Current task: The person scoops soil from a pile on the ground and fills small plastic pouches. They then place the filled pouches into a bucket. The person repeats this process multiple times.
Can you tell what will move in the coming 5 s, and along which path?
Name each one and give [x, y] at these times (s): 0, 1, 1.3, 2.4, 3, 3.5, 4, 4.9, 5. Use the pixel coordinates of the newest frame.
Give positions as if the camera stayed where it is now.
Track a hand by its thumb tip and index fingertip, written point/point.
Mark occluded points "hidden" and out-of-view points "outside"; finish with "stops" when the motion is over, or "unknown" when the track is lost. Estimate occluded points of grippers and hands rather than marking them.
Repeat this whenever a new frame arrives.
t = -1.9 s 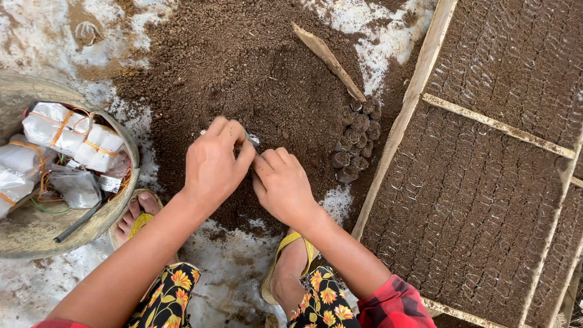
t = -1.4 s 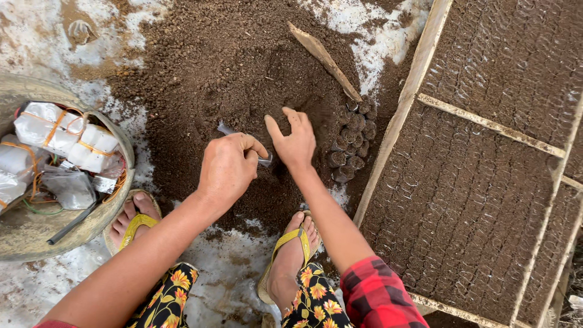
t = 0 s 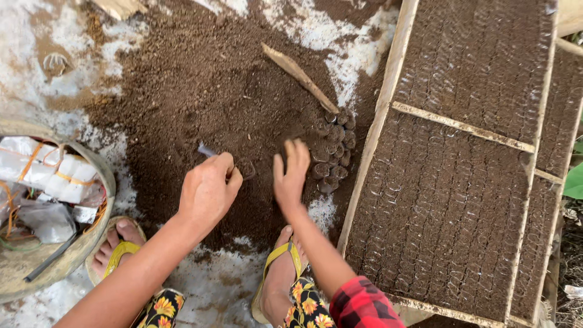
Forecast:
small clear plastic pouch: [246, 169] [257, 173] [252, 181] [302, 122] stops
small clear plastic pouch: hidden hidden hidden [211, 158] [215, 156] [230, 161] [228, 174] [251, 180] [251, 182]
left hand: [230, 169]/[224, 182] [243, 174]/[242, 181] [242, 181]/[240, 174] [195, 163]/[216, 142] [205, 155]/[212, 150] [227, 172]/[226, 172] [216, 166]/[221, 172] [250, 188]/[248, 171] [250, 190]/[245, 170]
right hand: [278, 156]/[287, 141] [291, 141]/[283, 152] [263, 189]/[255, 173] [297, 128]/[300, 121] [220, 160]/[222, 162] [229, 173]/[240, 172] [235, 183]/[235, 178] [300, 120]/[279, 113] [296, 127]/[274, 120]

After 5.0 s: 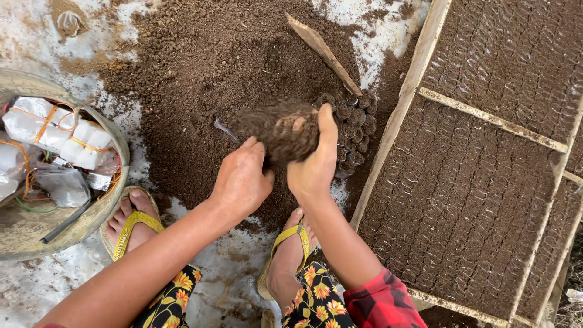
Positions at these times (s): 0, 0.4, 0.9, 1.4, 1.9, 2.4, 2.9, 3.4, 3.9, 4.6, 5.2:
small clear plastic pouch: [268, 164] [264, 159] [257, 156] [259, 157] [309, 128] [320, 123] stops
small clear plastic pouch: hidden hidden hidden hidden hidden hidden hidden [236, 130] [257, 130] [265, 113] [262, 125]
small clear plastic pouch: hidden hidden hidden hidden hidden hidden hidden hidden [230, 125] [224, 97] [224, 108]
left hand: [266, 172]/[262, 152] [254, 165]/[261, 145] [245, 150]/[242, 157] [247, 157]/[246, 157] [213, 148]/[227, 127] [222, 130]/[226, 123] [223, 132]/[228, 125] [220, 127]/[227, 122] [239, 132]/[232, 116] [213, 108]/[221, 96] [224, 126]/[232, 111]
right hand: [322, 109]/[298, 100] [263, 167]/[260, 158] [286, 139]/[278, 138] [265, 167]/[261, 163] [300, 125]/[305, 113] [235, 138]/[239, 118] [236, 129]/[242, 130] [242, 131]/[246, 133] [260, 129]/[269, 129] [272, 118]/[281, 118] [269, 127]/[277, 127]

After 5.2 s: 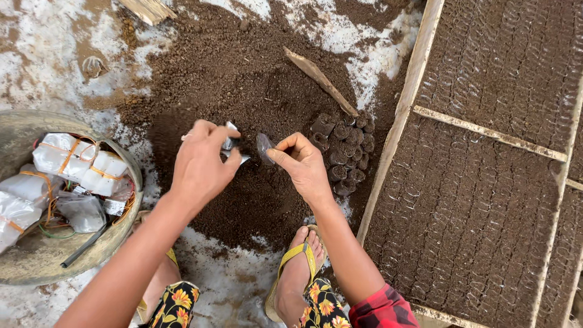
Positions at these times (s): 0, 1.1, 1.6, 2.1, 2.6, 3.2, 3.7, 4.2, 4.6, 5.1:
small clear plastic pouch: [265, 149] [257, 167] [267, 170] [267, 163] [254, 184] [253, 183] [253, 172] [280, 182] [276, 185] [266, 173]
left hand: [231, 151]/[238, 137] [243, 163]/[252, 171] [256, 169]/[263, 177] [256, 170]/[249, 173] [240, 179]/[244, 161] [242, 181]/[248, 172] [239, 162]/[258, 169] [273, 182]/[283, 178] [277, 192]/[271, 183] [251, 171]/[245, 179]
right hand: [271, 151]/[279, 150] [260, 181]/[264, 178] [261, 181]/[279, 171] [269, 181]/[263, 185] [251, 203]/[260, 201] [257, 195]/[261, 190] [243, 78]/[244, 72] [311, 121]/[293, 125] [321, 161]/[309, 161] [273, 183]/[278, 171]

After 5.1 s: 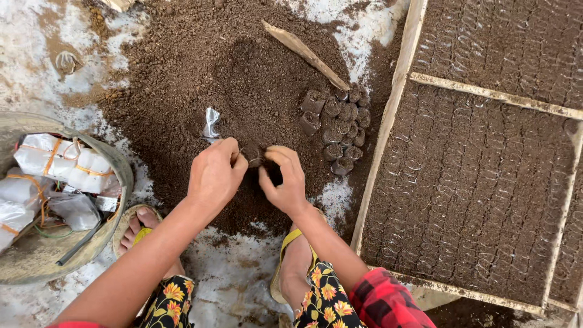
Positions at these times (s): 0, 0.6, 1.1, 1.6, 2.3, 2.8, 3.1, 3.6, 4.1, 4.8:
small clear plastic pouch: [252, 157] [256, 168] [265, 156] [254, 165] [318, 143] stops
small clear plastic pouch: [211, 121] [211, 121] [211, 121] [211, 121] [209, 115] [248, 131] [247, 140] [248, 147] [251, 164] [239, 158]
left hand: [236, 156]/[230, 165] [245, 171]/[245, 163] [249, 158]/[244, 164] [246, 167]/[245, 166] [210, 122]/[207, 120] [238, 122]/[241, 116] [244, 130]/[248, 122] [243, 140]/[243, 139] [249, 157]/[243, 158] [222, 150]/[239, 153]
right hand: [261, 167]/[265, 154] [269, 173]/[259, 159] [273, 158]/[273, 140] [262, 177]/[258, 162] [301, 171]/[311, 155] [270, 138]/[261, 126] [259, 148]/[262, 146] [260, 147]/[261, 152] [251, 168]/[256, 166] [246, 95]/[243, 102]

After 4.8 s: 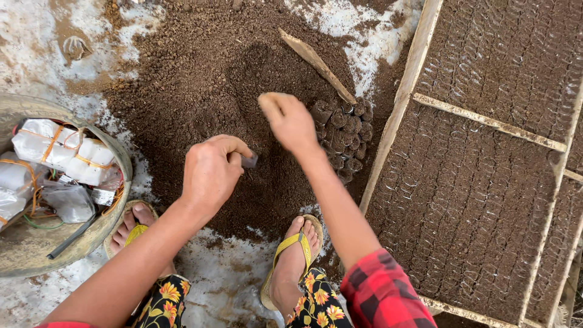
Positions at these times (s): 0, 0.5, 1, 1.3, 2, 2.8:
small clear plastic pouch: [248, 160] [270, 170] [272, 175] [259, 168] [260, 171] [267, 172]
left hand: [232, 151]/[249, 156] [269, 183]/[266, 163] [262, 181]/[270, 163] [242, 163]/[235, 172] [252, 171]/[248, 167] [259, 177]/[255, 170]
right hand: [261, 100]/[255, 106] [312, 111]/[292, 110] [268, 192]/[265, 171] [255, 179]/[267, 163] [269, 184]/[263, 168] [271, 185]/[269, 173]

